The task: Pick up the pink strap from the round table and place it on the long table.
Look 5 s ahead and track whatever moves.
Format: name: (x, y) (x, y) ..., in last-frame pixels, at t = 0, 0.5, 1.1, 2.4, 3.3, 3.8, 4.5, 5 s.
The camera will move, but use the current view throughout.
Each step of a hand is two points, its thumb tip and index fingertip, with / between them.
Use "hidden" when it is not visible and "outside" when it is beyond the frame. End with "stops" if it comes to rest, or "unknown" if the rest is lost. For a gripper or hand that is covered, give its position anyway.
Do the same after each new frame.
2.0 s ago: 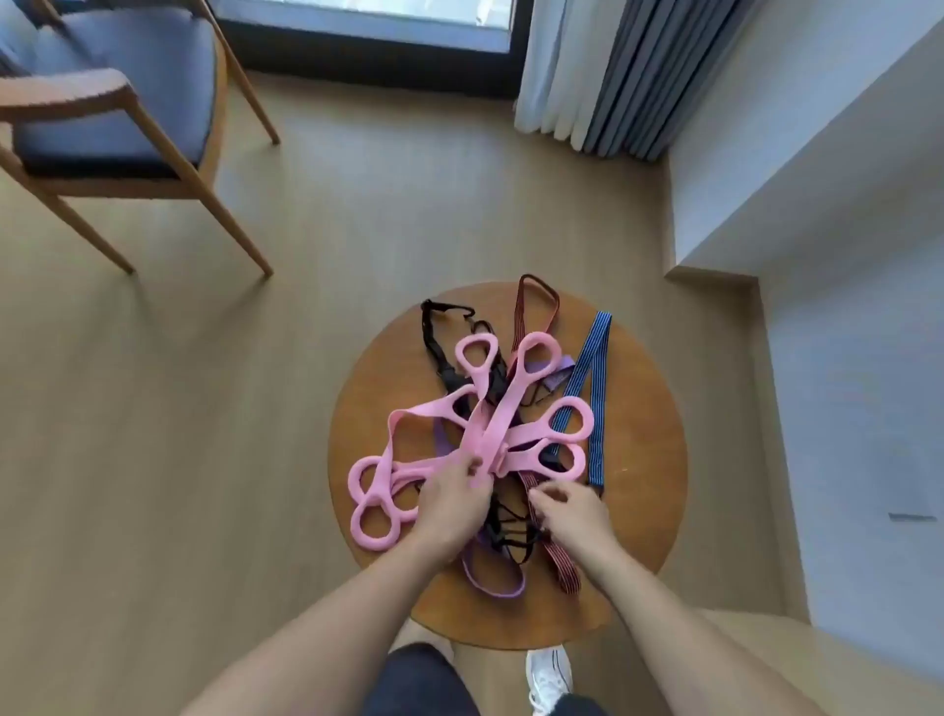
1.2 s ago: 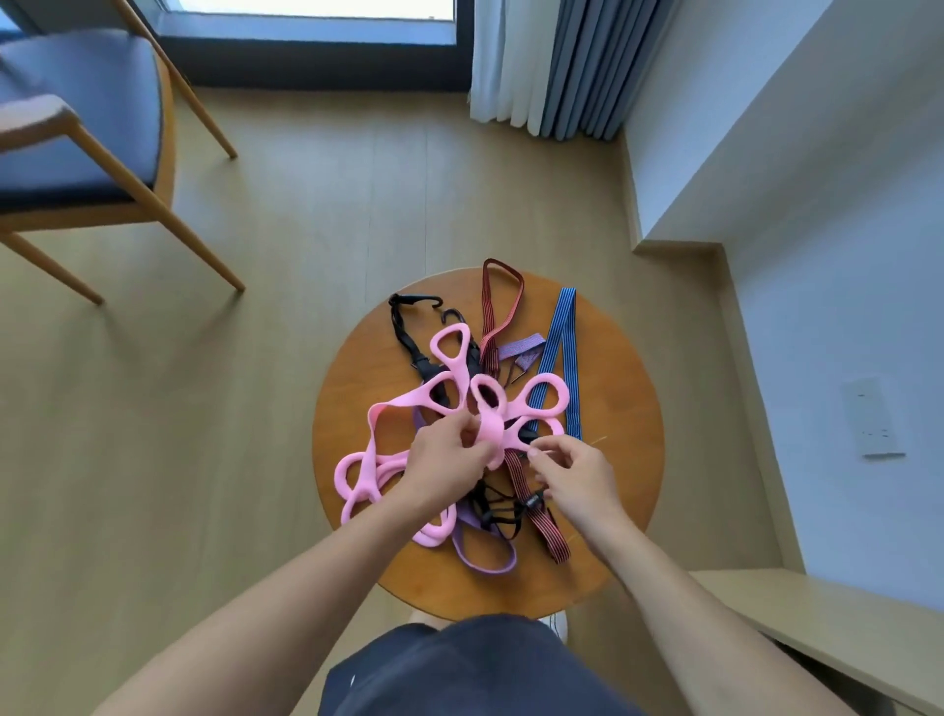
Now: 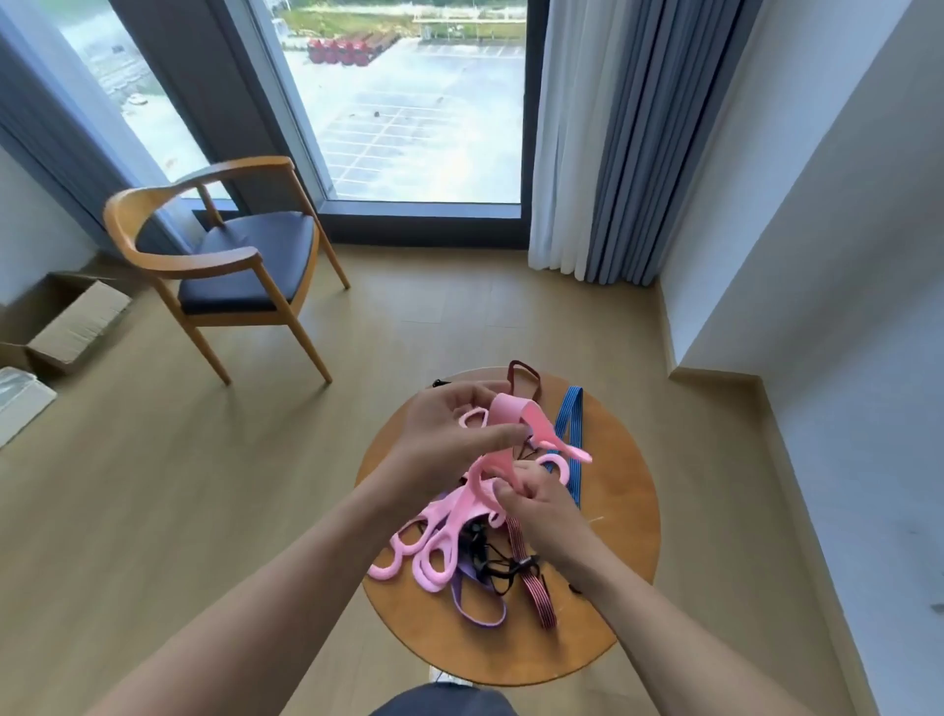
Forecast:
pink figure-eight strap: (510, 413) (462, 415) (394, 463) (490, 406) outside outside outside outside
pink figure-eight strap: (472, 495) (472, 495) (475, 499) (524, 433) outside outside hidden hidden
left hand: (524, 437)/(507, 419) (470, 428)/(441, 420) (402, 460)/(392, 453) (501, 431)/(506, 397) outside outside outside outside
right hand: (493, 483)/(482, 486) (438, 476)/(444, 446) (456, 498)/(461, 512) (507, 400)/(509, 367) outside outside unknown

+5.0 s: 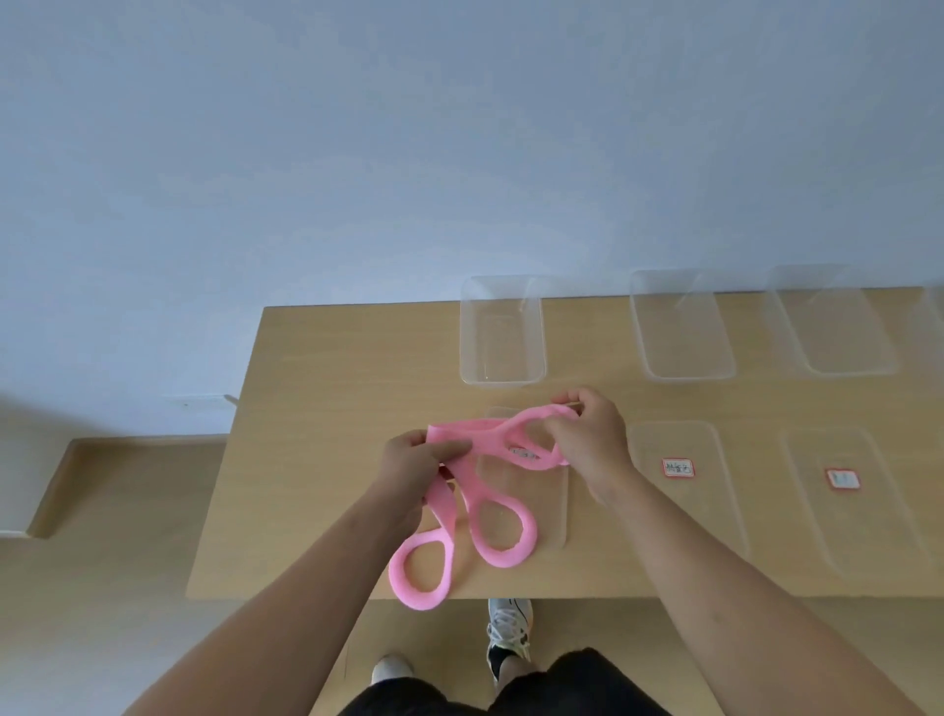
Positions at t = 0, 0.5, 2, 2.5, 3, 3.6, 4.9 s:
pink figure-eight strap: (460, 499) (453, 512) (495, 489) stops
left hand: (469, 450)/(460, 448) (451, 491)/(426, 455) (446, 467)/(454, 461) (467, 450)/(456, 415) (446, 462)/(440, 432) outside/(105, 708) outside
right hand: (554, 421)/(550, 405) (495, 526)/(500, 499) (541, 501)/(537, 487) (558, 438)/(560, 417) (536, 443)/(543, 415) (195, 700)/(192, 628) outside

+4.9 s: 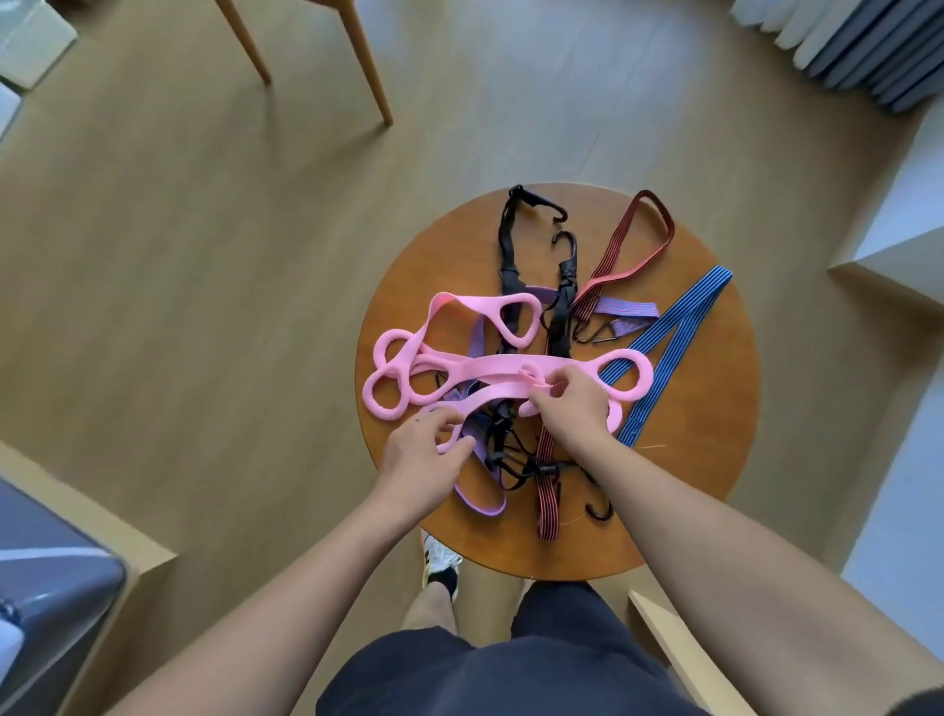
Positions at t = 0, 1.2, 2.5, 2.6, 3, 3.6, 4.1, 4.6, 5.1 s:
pink figure-eight strap: (494, 393) (628, 405) outside outside outside outside outside outside hidden
left hand: (469, 436)/(466, 420) (664, 370)/(611, 416) (741, 676)/outside outside unknown
right hand: (535, 388)/(544, 388) (652, 463)/(717, 386) outside outside outside outside outside outside (603, 642)/(641, 588)

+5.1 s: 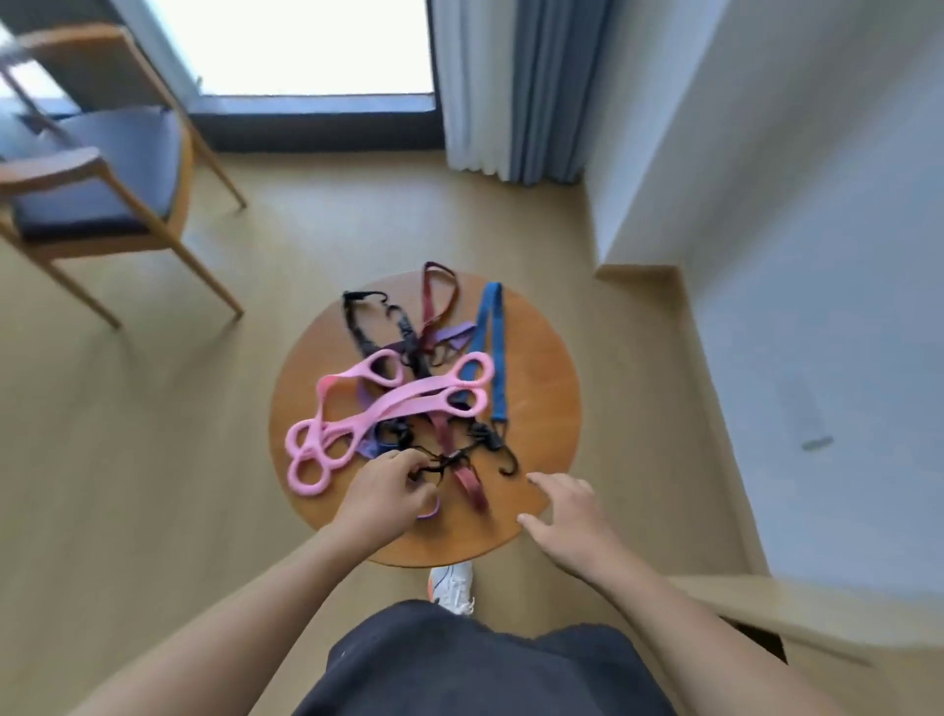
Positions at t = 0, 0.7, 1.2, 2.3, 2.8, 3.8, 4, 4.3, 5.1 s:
pink figure-eight strap: (406, 391) (408, 396) (416, 386) (385, 352) (389, 366) (291, 470) (282, 442) (292, 369) outside
pink figure-eight strap: (420, 406) (420, 406) (420, 406) (420, 406) (404, 406) (365, 406) (357, 384) (371, 348) outside
left hand: (432, 486)/(429, 464) (404, 453)/(397, 443) (416, 395)/(406, 358) (375, 322)/(372, 304) (413, 376)/(410, 349) (299, 465)/(303, 442) (297, 419)/(299, 413) (323, 368)/(317, 349) outside
right hand: (520, 510)/(530, 468) (484, 405)/(474, 386) (437, 346)/(428, 344) (387, 341)/(380, 335) (391, 350)/(387, 342) (368, 399)/(375, 404) (352, 381)/(355, 386) (370, 352)/(364, 353) outside

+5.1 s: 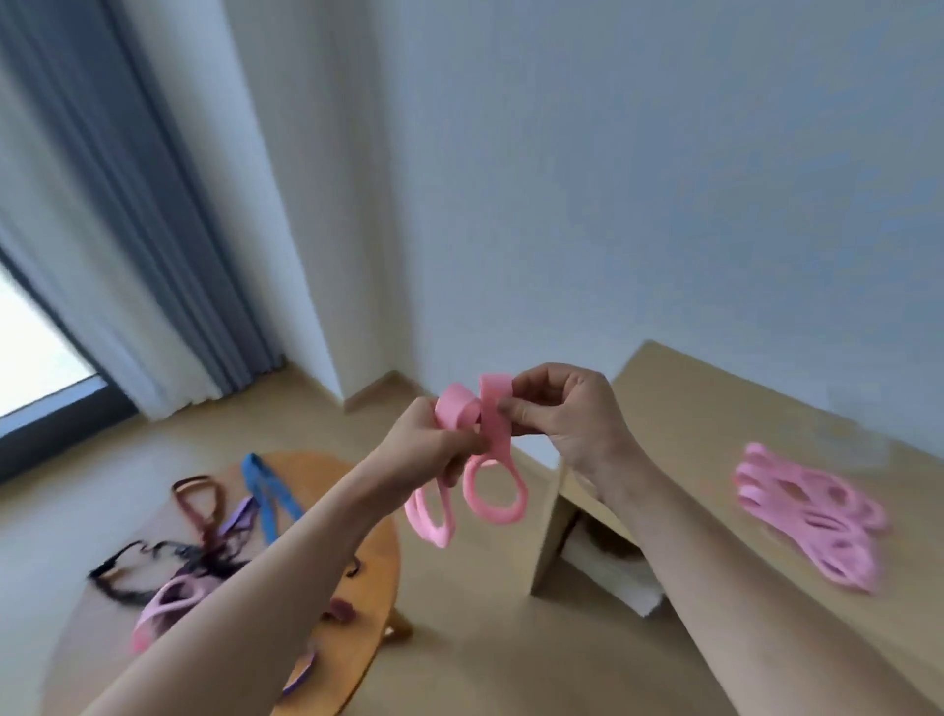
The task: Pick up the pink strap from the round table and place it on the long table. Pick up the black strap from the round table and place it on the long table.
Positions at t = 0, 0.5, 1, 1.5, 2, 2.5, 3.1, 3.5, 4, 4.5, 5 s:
pink figure-eight strap: (450, 435) (894, 538) outside (931, 537) outside outside outside stops
pink figure-eight strap: (496, 428) (935, 546) outside outside outside stops
pink figure-eight strap: (159, 613) (159, 613) (159, 613) (159, 613) (159, 613) (159, 613) (159, 613) (159, 613) (159, 613) (159, 613) (155, 639)
left hand: (484, 448)/(483, 453) outside/(943, 546) outside outside outside outside outside/(904, 566) (689, 625)/(640, 581) outside (170, 697)/(136, 707) (186, 634)/(183, 658)
right hand: (496, 409)/(507, 397) outside outside outside outside outside outside (744, 603)/(728, 554) (414, 668)/(401, 612) (229, 635)/(219, 598) (236, 583)/(228, 566)

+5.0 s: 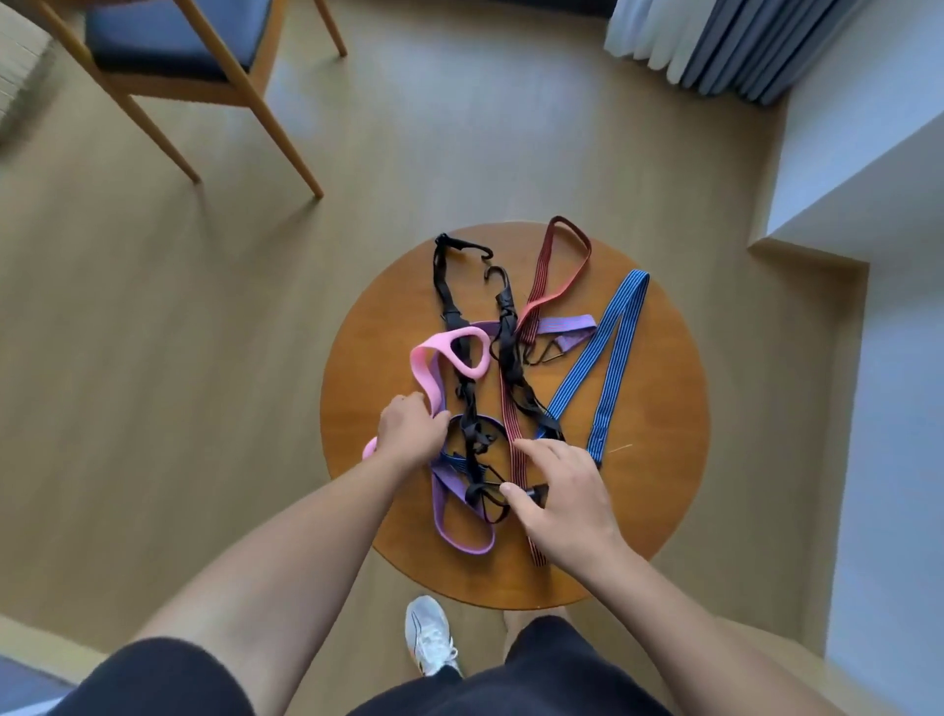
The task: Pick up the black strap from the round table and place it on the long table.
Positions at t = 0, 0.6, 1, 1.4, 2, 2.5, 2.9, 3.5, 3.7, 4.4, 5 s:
pink figure-eight strap: (428, 376) (429, 388) (418, 370) (350, 411) outside outside outside hidden hidden outside outside
black strap with hooks: (519, 384) (516, 380) (531, 366) (567, 363) outside hidden hidden hidden hidden hidden outside
left hand: (444, 410)/(428, 420) (418, 397)/(420, 417) (423, 358)/(413, 379) (355, 348)/(313, 394) outside unknown
right hand: (504, 482)/(515, 438) (506, 395)/(527, 367) (527, 377)/(523, 383) (550, 398)/(541, 391) outside unknown

